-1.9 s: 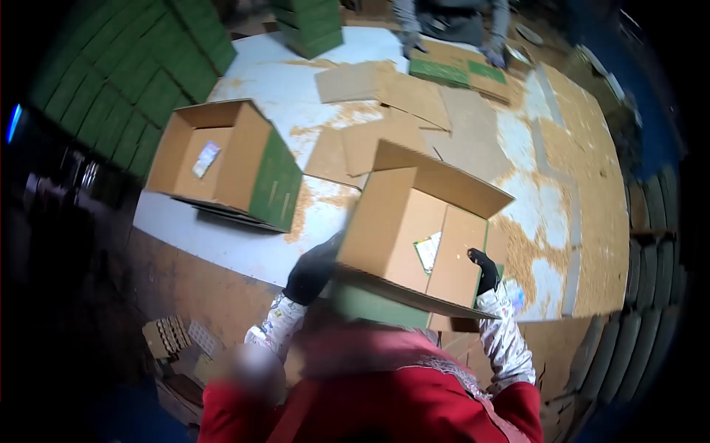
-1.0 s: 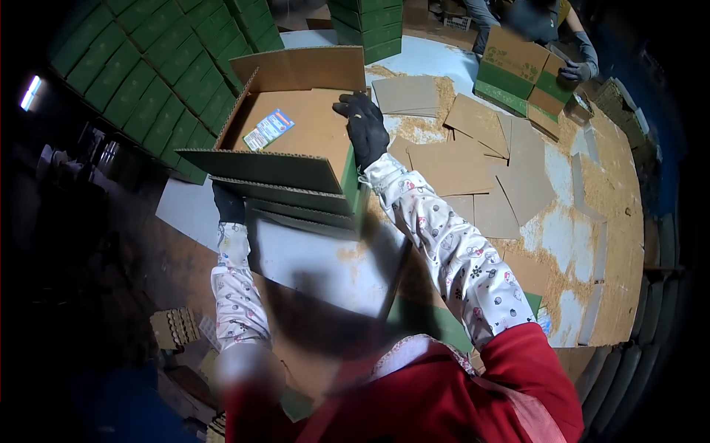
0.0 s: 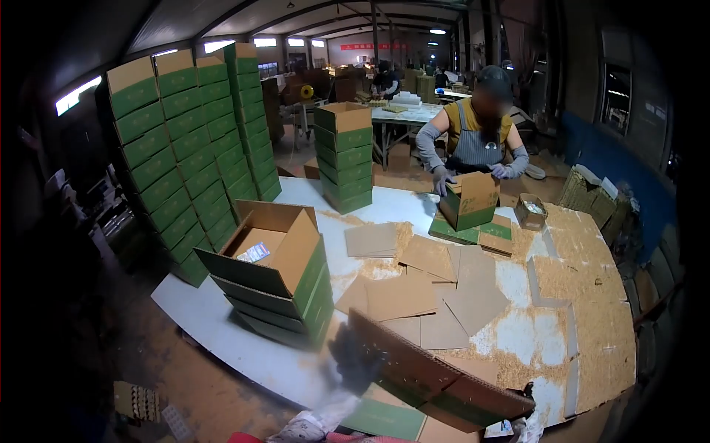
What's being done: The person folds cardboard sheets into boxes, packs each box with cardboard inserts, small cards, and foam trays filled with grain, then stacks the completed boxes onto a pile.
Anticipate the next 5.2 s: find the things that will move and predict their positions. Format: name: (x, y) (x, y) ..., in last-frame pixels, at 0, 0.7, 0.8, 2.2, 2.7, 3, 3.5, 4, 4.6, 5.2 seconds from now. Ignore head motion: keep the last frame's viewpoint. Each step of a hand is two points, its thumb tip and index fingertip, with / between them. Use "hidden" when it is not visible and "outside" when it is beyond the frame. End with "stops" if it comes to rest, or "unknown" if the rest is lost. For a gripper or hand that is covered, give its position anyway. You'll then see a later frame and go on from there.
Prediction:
green and brown cardboard box: (433, 377) (432, 394) (427, 391) (450, 367) (446, 364) (453, 360) (447, 384) (459, 371) stops
white foam tray of grain: hidden hidden hidden (604, 369) (576, 394) (566, 395) (488, 323) (454, 373) (449, 380) (449, 380)
cardboard insert sheet: (402, 297) (402, 297) (402, 297) (402, 297) (402, 297) (402, 297) (402, 297) (402, 297) (405, 299) (453, 292)
left hand: (387, 357)/(368, 338) (388, 420)/(409, 382) (402, 408)/(418, 369) (406, 348)/(415, 341) (410, 341)/(415, 339) (418, 340)/(426, 335) (417, 308)/(427, 313) (424, 340)/(421, 324) (382, 321)/(384, 303) (423, 293)/(425, 289)
right hand: (479, 393)/(481, 374) (470, 383)/(462, 375) (464, 387)/(459, 381) (566, 374)/(574, 365) (561, 422)/(569, 426) (563, 422)/(563, 416) (523, 373)/(532, 344) (484, 402)/(501, 373) (531, 385)/(532, 380) (500, 420)/(509, 413)

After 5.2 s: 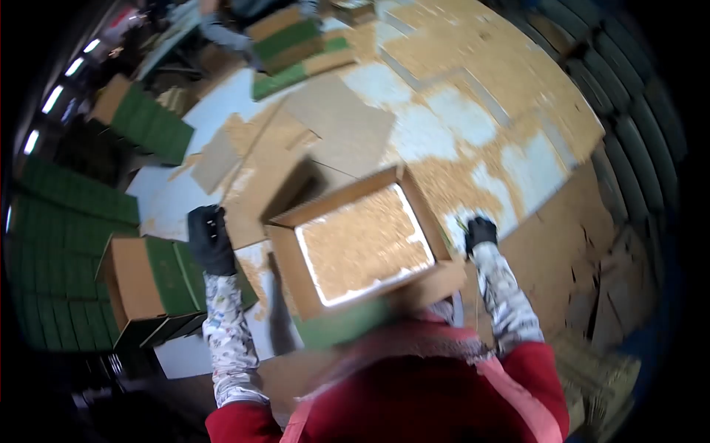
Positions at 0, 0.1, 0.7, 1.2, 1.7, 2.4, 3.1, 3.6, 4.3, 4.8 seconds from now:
green and brown cardboard box: (357, 241) (357, 241) (362, 246) (352, 244) (357, 245) (164, 214) (129, 242) stops
green and brown cardboard box: (361, 316) (361, 316) (361, 316) (361, 316) (361, 316) (361, 316) (361, 316) (374, 263) (426, 225) (428, 213)
cardboard insert sheet: (264, 177) (312, 162) (369, 249) (349, 250) (349, 250) (148, 221) hidden hidden hidden hidden
small printed card: (461, 227) (463, 223) (462, 222) (378, 241) (368, 241) (181, 198) (111, 287) hidden hidden hidden
left hand: (223, 217)/(221, 213) (268, 248)/(267, 247) (346, 302)/(344, 292) (320, 313)/(336, 281) (338, 286)/(304, 256) (134, 341)/(127, 336) (157, 340)/(156, 329) (247, 314)/(255, 312) (421, 243)/(397, 230) (452, 341)/(421, 304)
right hand: (468, 237)/(471, 224) (468, 235)/(475, 217) (467, 225)/(470, 219) (403, 248)/(399, 244) (395, 234)/(400, 197) (200, 207)/(195, 209) (258, 301)/(251, 283) (430, 227)/(436, 203) (484, 220)/(450, 217) (468, 140)/(442, 112)

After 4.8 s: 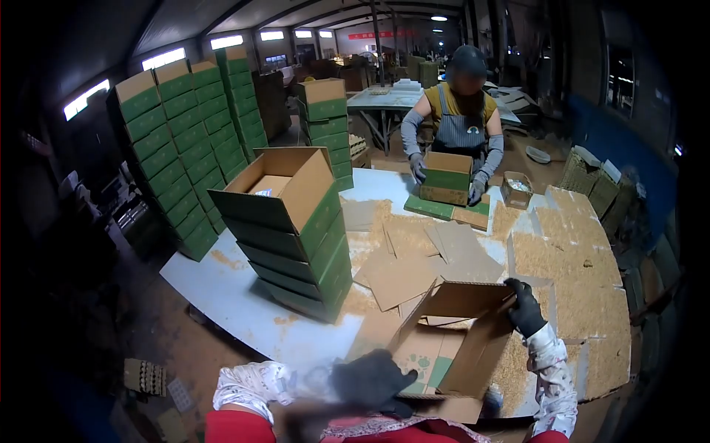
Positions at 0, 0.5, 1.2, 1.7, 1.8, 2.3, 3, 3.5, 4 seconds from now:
green and brown cardboard box: (453, 349) (421, 347) (441, 328) (435, 334) (431, 333) (431, 336) (441, 332) (428, 370) (450, 342)
white foam tray of grain: hidden hidden (577, 311) (577, 311) (577, 311) (573, 314) (550, 288) (453, 312) (442, 343)
left hand: (407, 404)/(412, 368) (415, 325)/(415, 302) (405, 377)/(413, 369) (407, 307)/(423, 302) (405, 306)/(420, 302) (411, 307)/(427, 302) (413, 305)/(425, 290) (410, 281)/(423, 287) (398, 284)/(393, 272)
right hand: (508, 313)/(505, 288) (433, 323)/(433, 309) (454, 365)/(448, 356) (567, 329)/(569, 331) (567, 332)/(563, 335) (574, 331)/(572, 340) (556, 328)/(559, 318) (487, 349)/(502, 318) (466, 372)/(477, 365)

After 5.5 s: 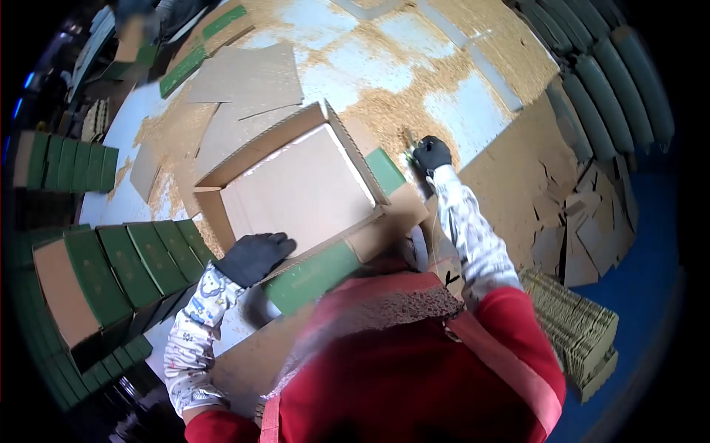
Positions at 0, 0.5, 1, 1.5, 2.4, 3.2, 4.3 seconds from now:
green and brown cardboard box: (291, 190) (285, 191) (293, 189) (205, 220) (51, 318) (46, 310) (46, 310)
green and brown cardboard box: (338, 255) (338, 255) (338, 255) (338, 255) (338, 255) (303, 207) (281, 245)
cardboard insert sheet: (294, 194) (269, 195) (269, 195) (172, 252) hidden hidden hidden
small printed card: (412, 155) (316, 180) (316, 180) (226, 230) hidden hidden hidden
left hand: (282, 256)/(287, 244) (240, 283)/(244, 237) (290, 238)/(273, 197) (171, 330)/(163, 305) (94, 357)/(93, 357) (221, 284)/(203, 290) (284, 276)/(251, 242)
right hand: (418, 147)/(418, 145) (367, 191)/(325, 168) (310, 190)/(290, 159) (269, 181)/(263, 178) (56, 283)/(47, 272) (395, 164)/(399, 143) (299, 254)/(295, 242)

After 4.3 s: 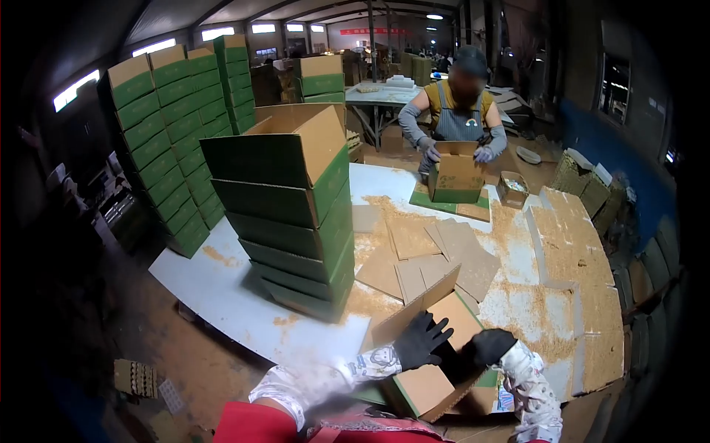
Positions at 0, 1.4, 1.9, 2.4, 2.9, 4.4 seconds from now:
green and brown cardboard box: (435, 349) (452, 334) (446, 338) (459, 328) (456, 350) (464, 337)
white foam tray of grain: (557, 260) (557, 260) (552, 271) (541, 276) (486, 291) (452, 347)
cardboard insert sheet: hidden (432, 293) (432, 293) (432, 293) hidden (450, 294)
left hand: (437, 359)/(449, 329) (431, 312)/(433, 306) (423, 309)/(427, 304) (439, 302)/(445, 294) (434, 274)/(445, 281) (470, 298)/(474, 288)
right hand: (471, 352)/(470, 348) (554, 289)/(555, 289) (552, 299)/(560, 305) (551, 295)/(546, 295) (523, 330)/(528, 300) (505, 383)/(518, 378)

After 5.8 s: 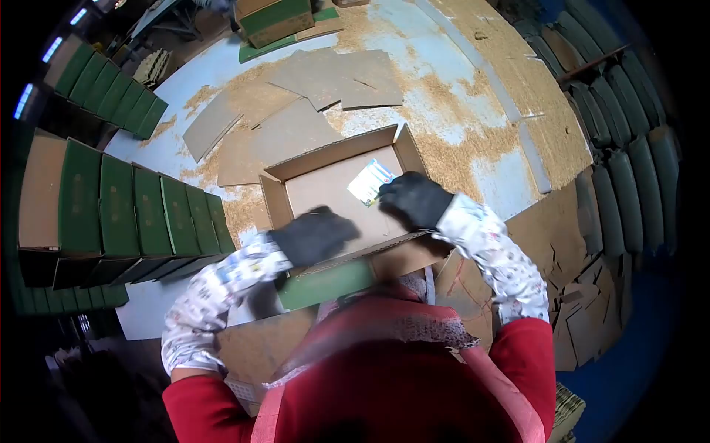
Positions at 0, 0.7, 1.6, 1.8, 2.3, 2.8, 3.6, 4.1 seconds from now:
green and brown cardboard box: (344, 199) (310, 202) (30, 171) (25, 192) stops
green and brown cardboard box: (361, 271) (361, 271) (361, 271) (361, 271) (361, 271) (387, 217) (393, 193) (422, 186)
cardboard insert sheet: (338, 205) (310, 197) hidden hidden hidden hidden hidden hidden
small printed card: (372, 182) (322, 192) hidden hidden hidden hidden hidden hidden
left hand: (343, 252)/(359, 236) (261, 254)/(257, 230) (51, 271)/(45, 256) (50, 287)/(52, 279) (288, 274)/(270, 255) (319, 240)/(307, 248) (413, 257)/(392, 235) (417, 263)/(408, 219)
right hand: (397, 209)/(387, 202) (370, 186)/(363, 180) (27, 169)/(23, 162) (140, 174)/(134, 148) (294, 175)/(282, 159) (448, 168)/(460, 153) (432, 171)/(427, 103) (483, 134)/(478, 86)

